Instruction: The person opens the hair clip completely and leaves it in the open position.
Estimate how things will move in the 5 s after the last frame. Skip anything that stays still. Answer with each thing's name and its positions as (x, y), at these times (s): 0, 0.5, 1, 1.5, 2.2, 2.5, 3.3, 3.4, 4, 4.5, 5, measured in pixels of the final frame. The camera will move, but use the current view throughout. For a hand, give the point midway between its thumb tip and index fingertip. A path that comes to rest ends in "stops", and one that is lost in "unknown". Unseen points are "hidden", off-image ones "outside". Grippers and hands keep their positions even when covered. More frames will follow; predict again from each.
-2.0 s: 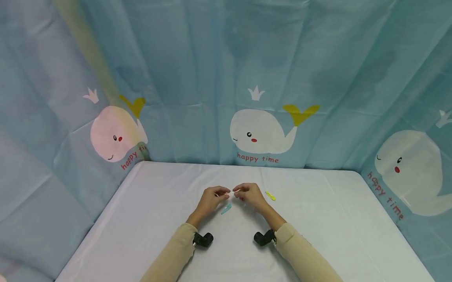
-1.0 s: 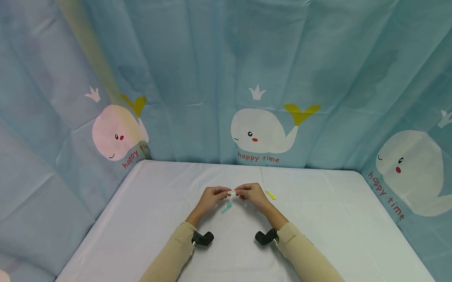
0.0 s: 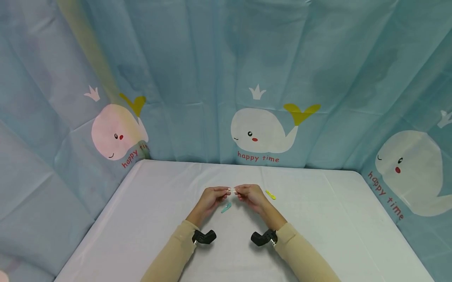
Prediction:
left hand: (224, 191) (222, 189) (222, 189) (221, 188) (218, 187) (216, 189) (215, 193) (215, 193) (216, 203) (219, 210) (219, 211)
right hand: (230, 191) (230, 189) (230, 189) (230, 188) (227, 187) (225, 188) (226, 192) (226, 192) (226, 198) (224, 205) (224, 206)

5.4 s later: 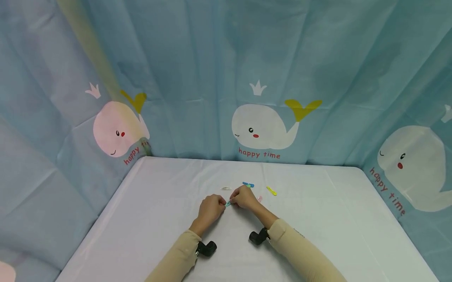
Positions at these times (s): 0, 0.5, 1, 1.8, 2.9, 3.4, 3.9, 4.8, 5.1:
teal hair clip: (228, 204) (228, 203) (229, 200) (232, 198) (233, 197) stops
left hand: (220, 208) (218, 207) (220, 205) (223, 200) (225, 196) stops
right hand: (226, 203) (226, 201) (227, 198) (231, 198) (233, 196) stops

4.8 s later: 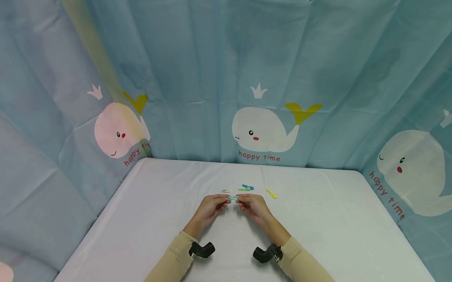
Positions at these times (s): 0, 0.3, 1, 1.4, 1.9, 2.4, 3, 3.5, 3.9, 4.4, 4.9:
teal hair clip: (233, 198) (233, 197) (231, 200) (230, 202) (228, 204) (227, 207) stops
left hand: (224, 198) (225, 198) (223, 203) (221, 205) (219, 206) (217, 209) (220, 201) (229, 193) (233, 187) (237, 187) (236, 191)
right hand: (233, 198) (233, 197) (231, 200) (231, 202) (228, 204) (227, 208) (232, 202) (242, 192) (245, 188) stops

